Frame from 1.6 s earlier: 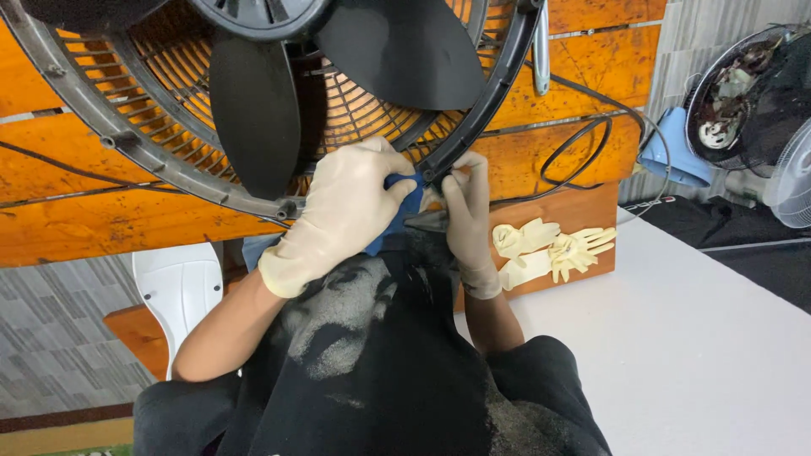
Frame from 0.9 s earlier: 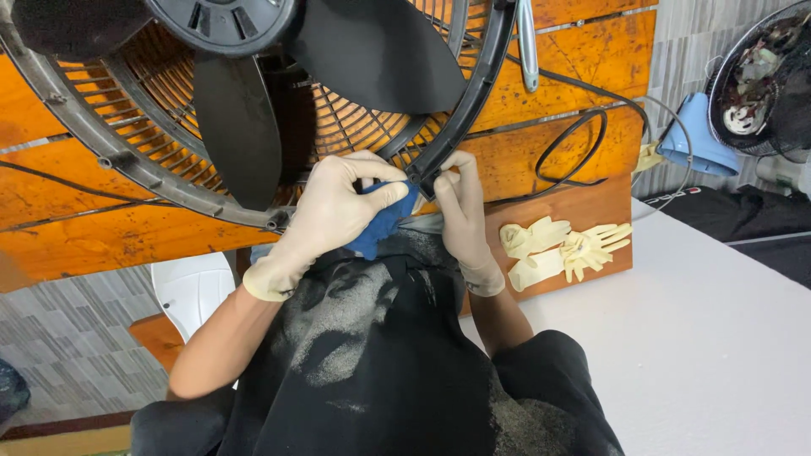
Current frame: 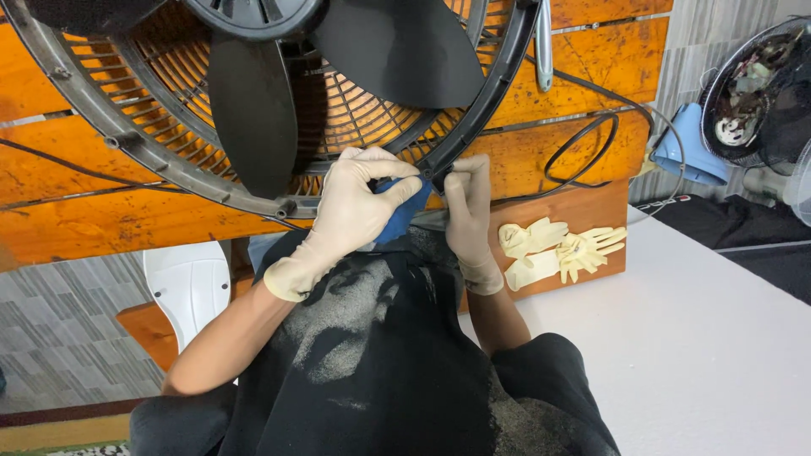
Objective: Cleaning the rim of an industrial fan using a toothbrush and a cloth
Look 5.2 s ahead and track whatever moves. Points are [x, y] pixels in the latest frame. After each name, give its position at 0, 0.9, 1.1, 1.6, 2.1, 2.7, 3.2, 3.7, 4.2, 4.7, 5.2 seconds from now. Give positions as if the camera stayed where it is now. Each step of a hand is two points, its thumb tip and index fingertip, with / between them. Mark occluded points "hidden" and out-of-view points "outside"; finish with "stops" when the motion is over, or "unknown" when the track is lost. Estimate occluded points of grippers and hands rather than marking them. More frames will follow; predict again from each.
blue cloth: [400, 209] [401, 201] [399, 197] [401, 200] [404, 214] [404, 198] [405, 203] [393, 205] [406, 203] [405, 204] [374, 221]
left hand: [419, 181]/[423, 172] [411, 183]/[410, 181] [406, 178]/[412, 182] [401, 186]/[401, 191] [412, 208]/[413, 213] [404, 182]/[405, 185] [405, 181]/[412, 185] [385, 191]/[390, 195] [399, 186]/[395, 190] [402, 184]/[407, 188] [369, 209]/[382, 207]
right hand: [460, 173]/[453, 172] [468, 170]/[459, 176] [459, 171]/[452, 176] [461, 174]/[452, 177] [462, 176]/[453, 176] [462, 174]/[458, 174] [460, 176]/[453, 178] [445, 183]/[437, 184] [453, 182]/[447, 182] [449, 182]/[442, 185] [455, 207]/[457, 179]

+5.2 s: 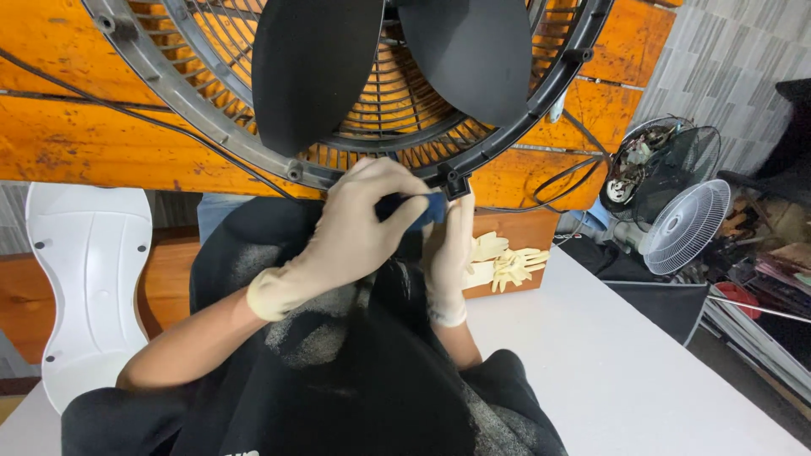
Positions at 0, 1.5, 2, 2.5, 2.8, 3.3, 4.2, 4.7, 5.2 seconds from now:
blue cloth: [422, 208] [372, 221] [382, 230] [379, 221] [373, 236] [401, 221] [426, 190] [393, 203] [399, 212]
left hand: [421, 195]/[432, 196] [375, 216]/[393, 200] [380, 221]/[403, 217] [362, 202]/[387, 199] [384, 260]/[399, 248] [396, 250]/[416, 252] [386, 215]/[415, 201] outside/[71, 5] [118, 62]/outside
right hand: [458, 209]/[462, 183] [373, 213]/[373, 196] [407, 224]/[407, 215] [415, 238]/[425, 238] [399, 271]/[413, 273] [412, 242]/[417, 253] [430, 190]/[438, 192] [435, 192]/[446, 188] [453, 192]/[461, 189]

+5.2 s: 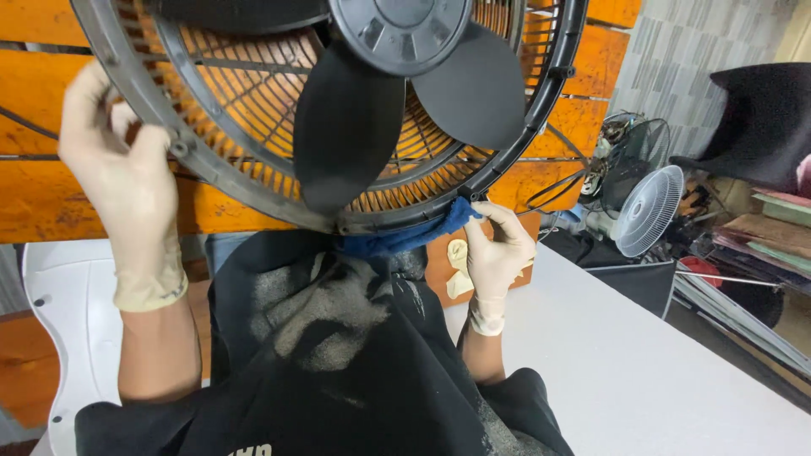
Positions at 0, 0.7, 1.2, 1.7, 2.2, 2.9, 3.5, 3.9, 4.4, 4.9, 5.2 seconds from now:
blue cloth: [418, 233] [455, 218] [520, 262] [433, 265] [443, 234] [450, 229] [460, 222] [462, 223] [466, 235] stops
left hand: [162, 127]/[133, 63] [189, 187]/[145, 134] [337, 252]/[321, 205] [393, 296]/[406, 261] [409, 264]/[436, 253] [419, 250]/[446, 241] [432, 253]/[453, 236] [435, 255]/[458, 226] [437, 239]/[481, 182] [447, 239]/[482, 180] [447, 238]/[479, 184]
right hand: [466, 210]/[474, 207] [469, 216]/[473, 213] [569, 311]/[571, 327] [497, 257]/[512, 266] [476, 205]/[479, 199] [477, 207]/[484, 203] [488, 206]/[487, 206] [488, 216]/[487, 220] [477, 212]/[483, 201] [477, 209]/[482, 197] [474, 209]/[476, 198]

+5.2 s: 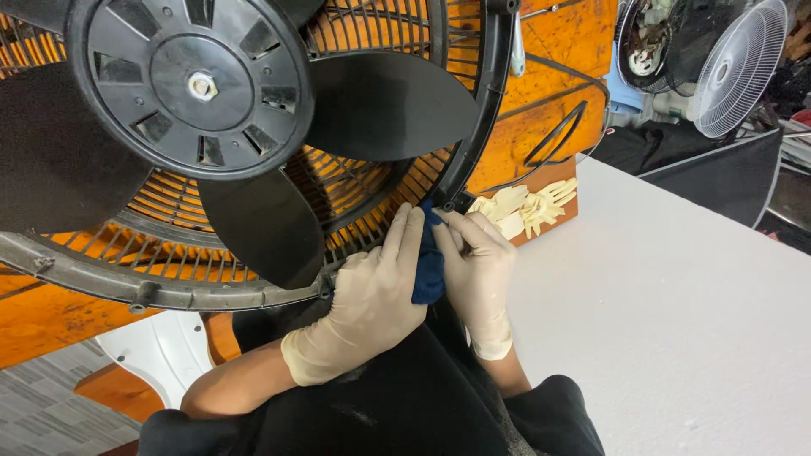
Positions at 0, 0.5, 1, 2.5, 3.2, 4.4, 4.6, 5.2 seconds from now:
blue cloth: [430, 263] [429, 260] [427, 260] [474, 446] [445, 409] [436, 373] [436, 351] [432, 335]
left hand: [406, 274]/[425, 206] [413, 265]/[425, 203] [416, 259]/[426, 203] [467, 440]/[492, 433] [448, 405]/[464, 391] [446, 409]/[445, 369] [448, 383]/[449, 354] [427, 333]/[436, 318]
right hand: [438, 221]/[435, 213] [439, 222]/[439, 216] [439, 218]/[434, 212] [482, 418]/[491, 430] [482, 411]/[524, 395] [449, 353]/[447, 379] [434, 343]/[441, 359] [469, 351]/[462, 327]

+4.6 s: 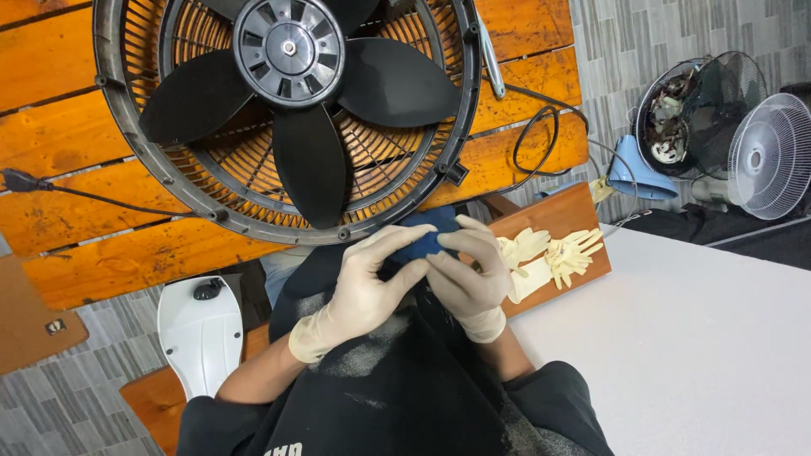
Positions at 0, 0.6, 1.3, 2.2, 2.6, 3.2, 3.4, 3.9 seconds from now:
blue cloth: [423, 237] [422, 228] [414, 234] [403, 208] [429, 175] [433, 178] stops
left hand: [431, 259]/[431, 228] [418, 224]/[425, 209] [423, 223]/[431, 202] [416, 207]/[426, 190] [423, 181]/[429, 178] [428, 183]/[431, 176] stops
right hand: [425, 242]/[430, 255] [452, 242]/[449, 234] [432, 221]/[425, 227] [459, 210]/[457, 201] [471, 139]/[466, 124] [463, 137]/[449, 133] stops

